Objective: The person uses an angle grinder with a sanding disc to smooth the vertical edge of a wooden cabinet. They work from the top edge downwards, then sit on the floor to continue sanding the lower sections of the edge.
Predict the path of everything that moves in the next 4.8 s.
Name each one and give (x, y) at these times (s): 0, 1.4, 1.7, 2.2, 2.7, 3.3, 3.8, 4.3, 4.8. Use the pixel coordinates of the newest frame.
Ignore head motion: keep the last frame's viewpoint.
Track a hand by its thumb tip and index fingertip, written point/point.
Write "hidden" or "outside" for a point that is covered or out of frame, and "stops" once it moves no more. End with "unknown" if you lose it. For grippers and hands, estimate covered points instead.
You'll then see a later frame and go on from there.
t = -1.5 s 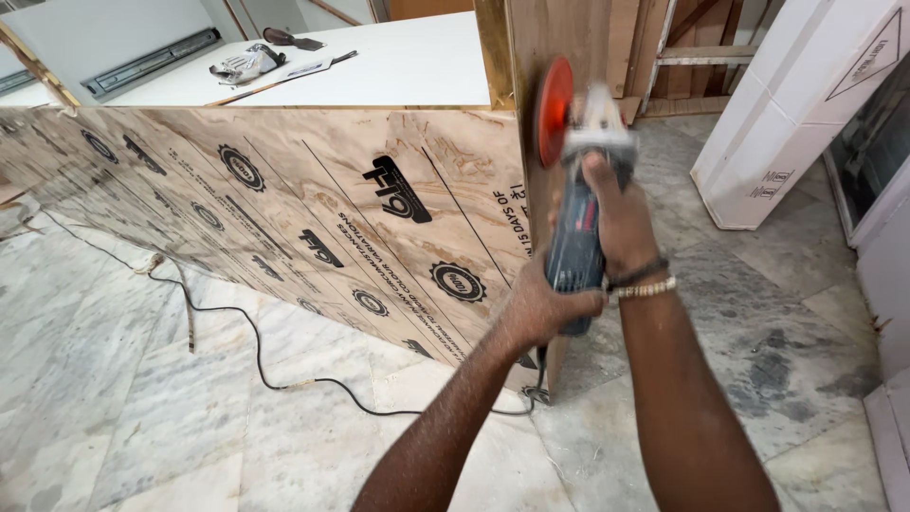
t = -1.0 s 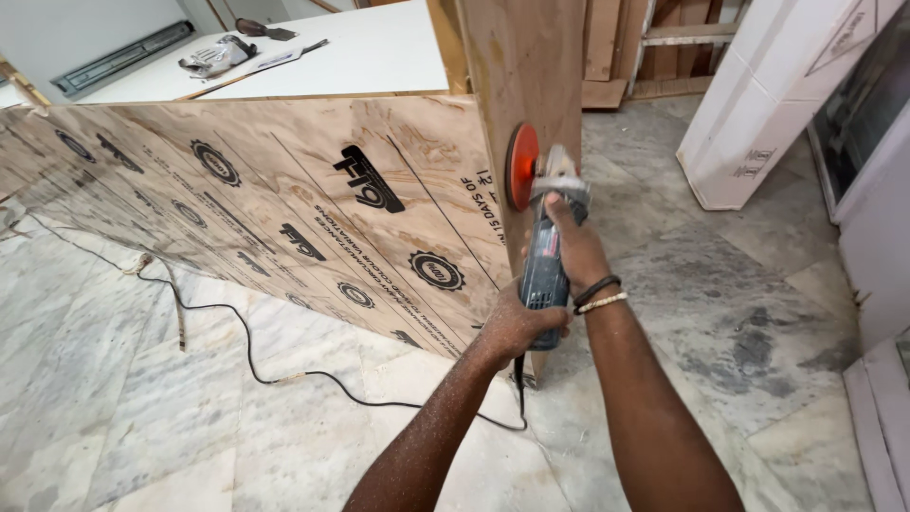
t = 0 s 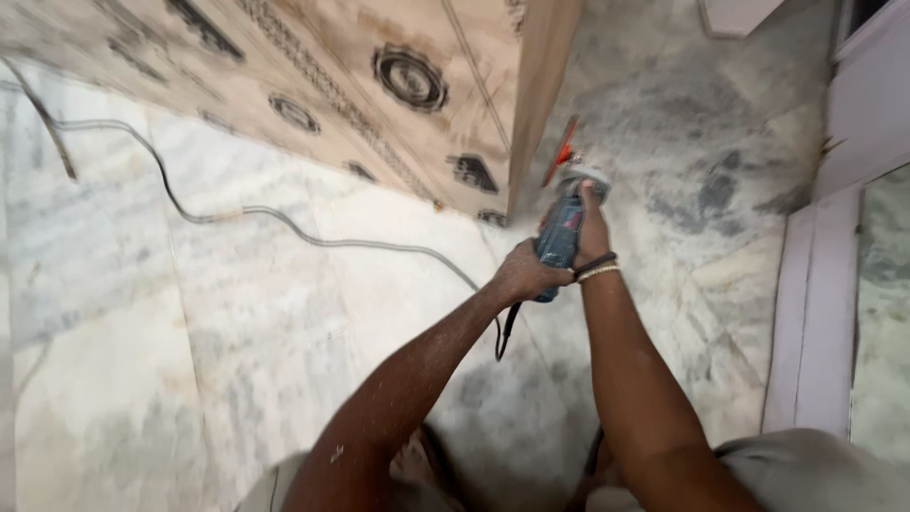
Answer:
angle grinder with orange sanding disc: (566, 216) (561, 282) (560, 285) (559, 289) (572, 281) (555, 290) (531, 290) (524, 283) (530, 279)
left hand: (571, 281)/(544, 258) (573, 346)/(539, 325) (572, 350)/(541, 328) (569, 353)/(537, 332) (579, 347)/(550, 325) (564, 351)/(532, 330) (538, 349)/(515, 323) (529, 338)/(511, 320) (536, 340)/(517, 311)
right hand: (592, 181)/(559, 196) (583, 268)/(553, 283) (583, 271)/(554, 284) (580, 275)/(551, 288) (595, 265)/(565, 278) (576, 273)/(548, 286) (545, 270)/(526, 279) (533, 262)/(518, 274) (542, 261)/(529, 265)

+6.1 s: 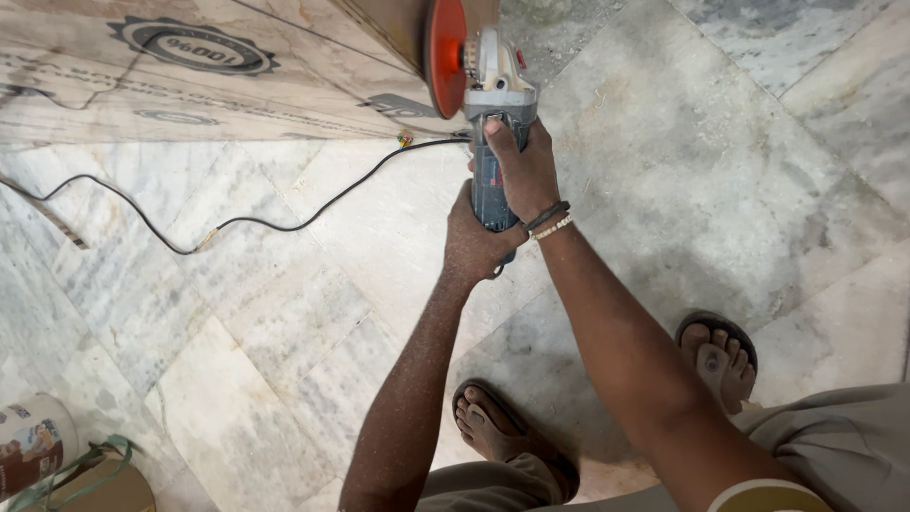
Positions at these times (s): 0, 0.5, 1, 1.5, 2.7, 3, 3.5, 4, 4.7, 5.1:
angle grinder with orange sanding disc: (492, 148) (498, 155) (600, 196) (586, 220) (579, 204) (584, 201) stops
left hand: (530, 226)/(496, 191) (533, 231)/(505, 206) (622, 283)/(591, 258) (613, 296)/(601, 287) (615, 270)/(584, 253) (621, 271)/(581, 256) (626, 267)/(586, 249) (618, 266)/(591, 252) stops
right hand: (490, 124)/(490, 119) (494, 126)/(492, 140) (613, 168)/(587, 184) (597, 191)/(573, 214) (594, 176)/(572, 194) (597, 174)/(573, 188) stops

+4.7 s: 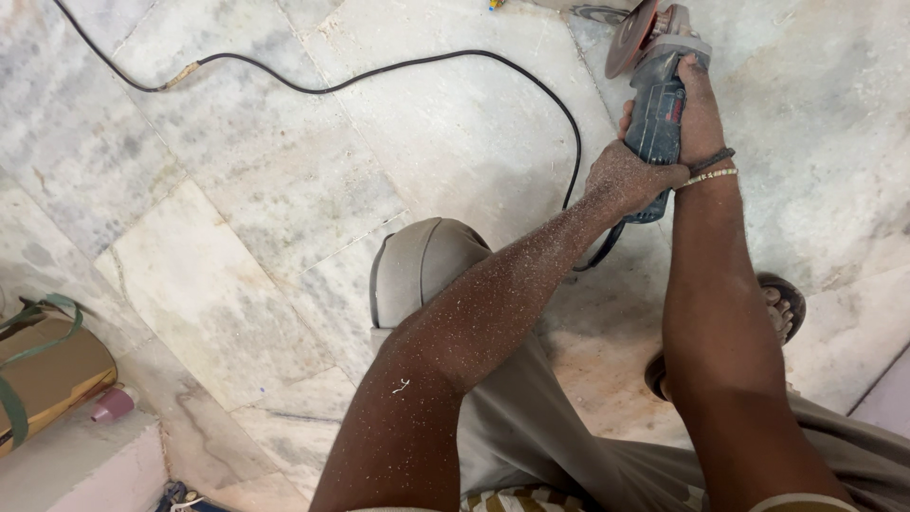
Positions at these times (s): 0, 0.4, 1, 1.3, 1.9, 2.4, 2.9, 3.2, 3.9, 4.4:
angle grinder with orange sanding disc: (660, 94) (660, 90) (697, 89) (659, 86) (646, 94) (647, 93) (671, 79) (677, 85) (654, 88) (655, 91)
left hand: (684, 186)/(635, 153) (685, 185)/(641, 160) (713, 194)/(655, 157) (683, 182)/(644, 163) (672, 183)/(621, 144) (675, 182)/(618, 130) (690, 182)/(630, 142) (694, 187)/(658, 161) (682, 182)/(628, 144) (680, 183)/(625, 136)
right hand: (697, 56)/(645, 76) (696, 52)/(643, 77) (749, 54)/(684, 62) (699, 51)/(643, 70) (678, 61)/(633, 76) (680, 57)/(633, 77) (719, 41)/(652, 58) (723, 50)/(662, 63) (691, 54)/(638, 68) (692, 54)/(640, 73)

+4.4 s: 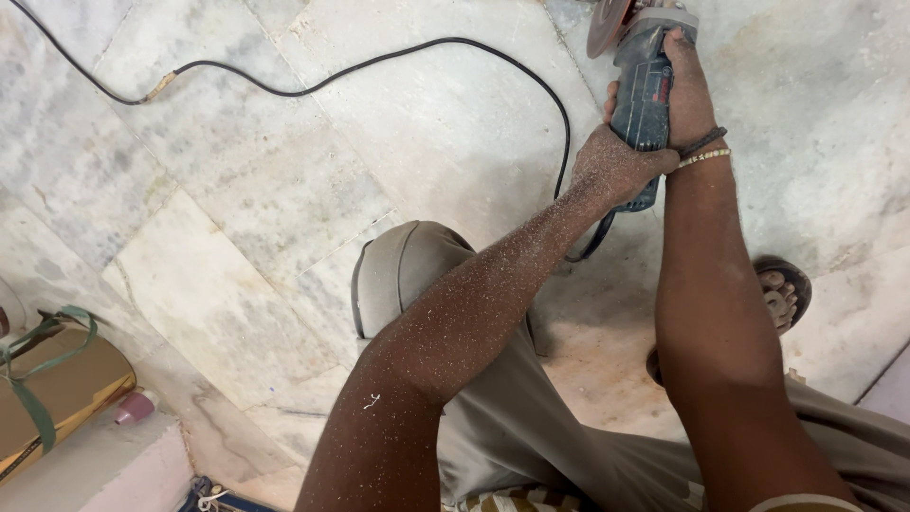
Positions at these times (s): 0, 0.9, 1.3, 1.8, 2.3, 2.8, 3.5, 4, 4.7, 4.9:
angle grinder with orange sanding disc: (646, 73) (673, 50) (705, 45) (640, 70) (636, 70) (649, 59) (680, 42) (703, 47) (631, 70) (632, 70)
left hand: (674, 168)/(618, 121) (705, 157)/(635, 121) (731, 160)/(669, 117) (672, 166)/(630, 139) (669, 163)/(629, 139) (684, 161)/(628, 136) (718, 162)/(647, 126) (734, 163)/(660, 119) (661, 156)/(602, 100) (662, 159)/(626, 126)
right hand: (682, 32)/(631, 54) (724, 5)/(655, 36) (767, 3)/(691, 27) (671, 32)/(628, 54) (666, 29)/(623, 52) (681, 16)/(633, 42) outside/(660, 36) outside/(683, 32) (657, 32)/(620, 58) (657, 31)/(620, 55)

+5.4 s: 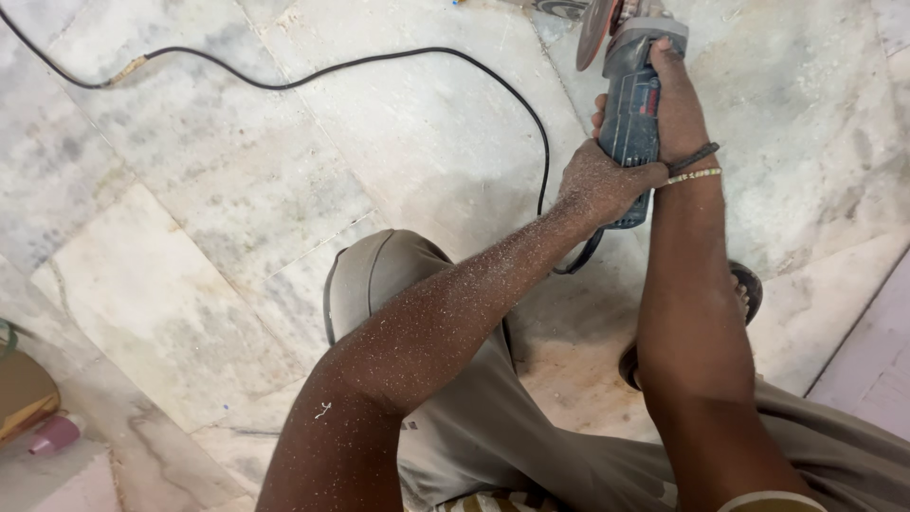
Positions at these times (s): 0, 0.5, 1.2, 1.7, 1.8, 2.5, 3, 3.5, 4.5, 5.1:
angle grinder with orange sanding disc: (634, 85) (681, 71) (666, 90) (628, 109) (626, 103) (674, 75) (700, 98) (645, 126) (708, 119) (637, 97)
left hand: (666, 181)/(623, 162) (711, 187)/(640, 145) (691, 196)/(630, 156) (657, 193)/(593, 136) (655, 190)/(613, 160) (698, 192)/(635, 160) (703, 221)/(646, 175) (662, 228)/(622, 207) (712, 247)/(664, 191) (652, 189)/(623, 168)
right hand: (668, 44)/(622, 66) (735, 23)/(662, 60) (710, 44)/(647, 71) (653, 68)/(612, 91) (655, 64)/(617, 86) (733, 31)/(662, 48) (762, 60)/(682, 73) (682, 92)/(623, 121) (780, 81)/(685, 94) (672, 47)/(620, 77)

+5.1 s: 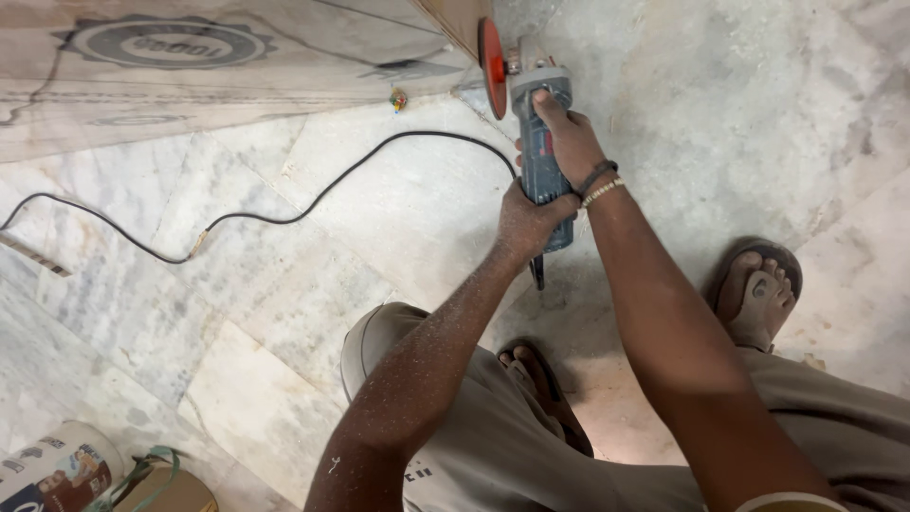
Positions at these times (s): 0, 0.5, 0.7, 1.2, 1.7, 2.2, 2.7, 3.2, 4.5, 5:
angle grinder with orange sanding disc: (540, 134) (545, 140) (547, 149) (561, 131) (555, 112) stops
left hand: (577, 203)/(558, 190) (577, 214)/(558, 196) (586, 214)/(570, 205) (600, 200)/(565, 189) (593, 175)/(544, 145) (592, 170)/(533, 128) (597, 170)/(548, 142) (598, 169)/(544, 135) (596, 174)/(541, 142) (596, 171)/(552, 154)
right hand: (543, 91)/(529, 121) (548, 103)/(533, 133) (550, 110)/(537, 141) (574, 98)/(554, 122) (569, 73)/(546, 105) (572, 68)/(548, 98) (569, 70)/(547, 100) (572, 64)/(548, 97) (571, 73)/(549, 106) (566, 69)/(546, 102)

